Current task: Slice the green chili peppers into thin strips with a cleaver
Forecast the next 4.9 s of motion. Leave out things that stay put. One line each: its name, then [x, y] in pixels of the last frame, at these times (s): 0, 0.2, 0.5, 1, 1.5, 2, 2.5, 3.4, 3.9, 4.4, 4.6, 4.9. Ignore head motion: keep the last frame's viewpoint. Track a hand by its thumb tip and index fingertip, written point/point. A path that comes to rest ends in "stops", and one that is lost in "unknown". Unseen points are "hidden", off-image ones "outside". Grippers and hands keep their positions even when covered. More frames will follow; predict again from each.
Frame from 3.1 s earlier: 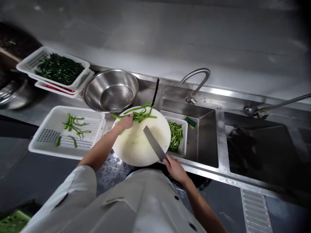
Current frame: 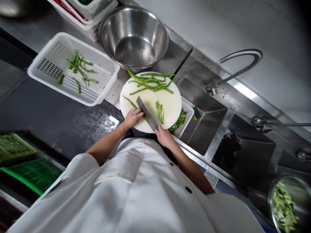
steel cleaver: [147, 113] [146, 113] [151, 119] [149, 116] [138, 106] [157, 115] [147, 114] [156, 116] [163, 119] [159, 126] [156, 126] [150, 121]
green chili pepper: [135, 107] [136, 108] [138, 110] [138, 110] [133, 104] [144, 114] [142, 113] hidden hidden hidden hidden hidden
left hand: [141, 115]/[144, 116] [137, 111]/[140, 111] [136, 110]/[139, 111] [137, 110]/[140, 111] [135, 109]/[138, 111] [139, 111]/[142, 111] [140, 113]/[143, 114] unknown
right hand: [158, 132]/[159, 129] [155, 128]/[156, 125] [163, 136]/[164, 135] [156, 131]/[158, 130] [148, 125]/[149, 123] [164, 133]/[164, 132] [159, 131]/[160, 128] [163, 131]/[161, 133] [170, 137]/[170, 136] [171, 145]/[172, 143] [170, 144]/[171, 142] [163, 137]/[164, 135]

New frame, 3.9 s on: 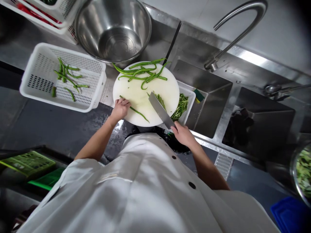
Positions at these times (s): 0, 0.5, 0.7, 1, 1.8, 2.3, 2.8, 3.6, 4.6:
steel cleaver: [161, 110] [158, 118] [154, 119] [148, 115] [146, 111] [142, 110] [143, 111] [144, 115] [158, 110]
left hand: [128, 107]/[132, 107] [140, 113]/[142, 113] [140, 114]/[142, 113] [139, 114]/[141, 114] [128, 109]/[131, 108] [135, 111]/[138, 111] [134, 110]/[137, 112] [131, 109]/[134, 111] [129, 94]/[131, 93]
right hand: [172, 127]/[172, 126] [174, 135]/[175, 133] [172, 135]/[173, 132] [164, 129]/[165, 127] [160, 124]/[160, 121] [158, 127]/[160, 125] [153, 124]/[155, 121] [157, 130]/[159, 129] [167, 127]/[166, 127]

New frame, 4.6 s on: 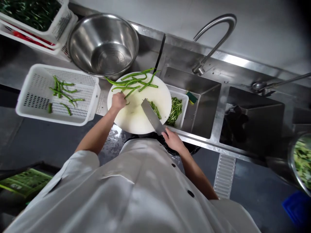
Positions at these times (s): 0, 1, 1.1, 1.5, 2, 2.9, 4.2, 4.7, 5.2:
steel cleaver: [153, 116] [149, 121] [149, 121] [149, 122] [150, 121] [151, 121] [152, 122] [150, 120] [155, 116]
green chili pepper: [128, 96] [133, 116] [133, 116] [135, 116] [136, 117] [137, 117] hidden [140, 118] [139, 112]
left hand: [123, 103]/[125, 102] [133, 117]/[136, 116] [132, 117]/[135, 116] [133, 116]/[135, 119] [131, 116]/[135, 119] [136, 119]/[138, 120] unknown

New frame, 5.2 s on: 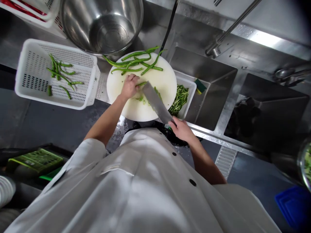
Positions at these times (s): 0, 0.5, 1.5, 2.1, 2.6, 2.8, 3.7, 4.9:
steel cleaver: [156, 103] [151, 106] [133, 101] [147, 103] [148, 108] [146, 109] [139, 104] [142, 98]
short green chili piece: [141, 84] [132, 104] [127, 103] hidden hidden hidden hidden hidden
curved green chili pepper: hidden hidden hidden [132, 71] [130, 101] [130, 101] [132, 103] [126, 100]
left hand: [139, 86]/[139, 84] [131, 103]/[133, 104] [119, 100]/[121, 101] [134, 68]/[133, 73] [133, 106]/[136, 106] [133, 105]/[136, 105] [127, 100]/[130, 100] [121, 96]/[124, 98]
right hand: [167, 123]/[168, 125] [163, 122]/[163, 122] [147, 116]/[147, 114] [155, 118]/[155, 121] [162, 125]/[162, 123] [159, 124]/[161, 122] [149, 118]/[151, 116] [153, 113]/[153, 115]

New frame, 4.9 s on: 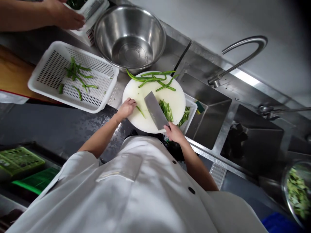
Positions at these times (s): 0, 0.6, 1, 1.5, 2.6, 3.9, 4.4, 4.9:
steel cleaver: [156, 111] [156, 120] [155, 119] [152, 121] [143, 106] [154, 120] [159, 115] [153, 118]
curved green chili pepper: [139, 110] [144, 113] [146, 114] hidden hidden hidden hidden hidden
green chili pepper: hidden hidden hidden [151, 80] [133, 110] [141, 115] [143, 115] [142, 121]
left hand: [136, 105]/[138, 107] [143, 115]/[145, 115] [145, 115]/[147, 116] [147, 80]/[147, 83] [127, 112]/[129, 112] [143, 116]/[145, 116] [137, 112]/[140, 114] [138, 116]/[142, 115]
right hand: [164, 126]/[164, 127] [167, 137]/[168, 135] [165, 134]/[165, 132] [164, 135]/[163, 136] [155, 123]/[155, 121] [162, 136]/[163, 133] [167, 131]/[166, 131] [165, 137]/[165, 135]

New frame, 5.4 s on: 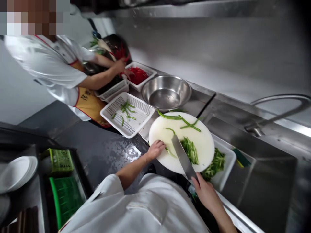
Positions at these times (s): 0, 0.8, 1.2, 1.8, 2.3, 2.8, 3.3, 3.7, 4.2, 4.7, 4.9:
steel cleaver: [184, 157] [180, 153] [176, 157] [168, 142] [179, 152] [170, 148] [171, 156] [178, 152] [176, 153] [183, 156] [180, 158]
curled green chili tip: [171, 129] [171, 129] [171, 129] [171, 129] [171, 129] [171, 129] [174, 129] [163, 134] [160, 128] [167, 137] [168, 148]
left hand: [163, 147]/[167, 147] [162, 146]/[165, 146] [163, 146]/[165, 147] [162, 145]/[165, 146] [162, 145]/[165, 146] [163, 146]/[165, 148] [169, 128]/[171, 129] [159, 135]/[159, 134] [156, 129]/[157, 129] [165, 135]/[167, 137] [166, 146]/[169, 147]
right hand: [193, 178]/[192, 174] [192, 177]/[191, 173] [186, 177]/[187, 176] [178, 160]/[177, 160] [190, 175]/[190, 172] [180, 168]/[180, 167] [184, 177]/[183, 179] [187, 175]/[186, 173] [185, 176]/[184, 172] [190, 177]/[187, 176] [191, 183]/[189, 181]

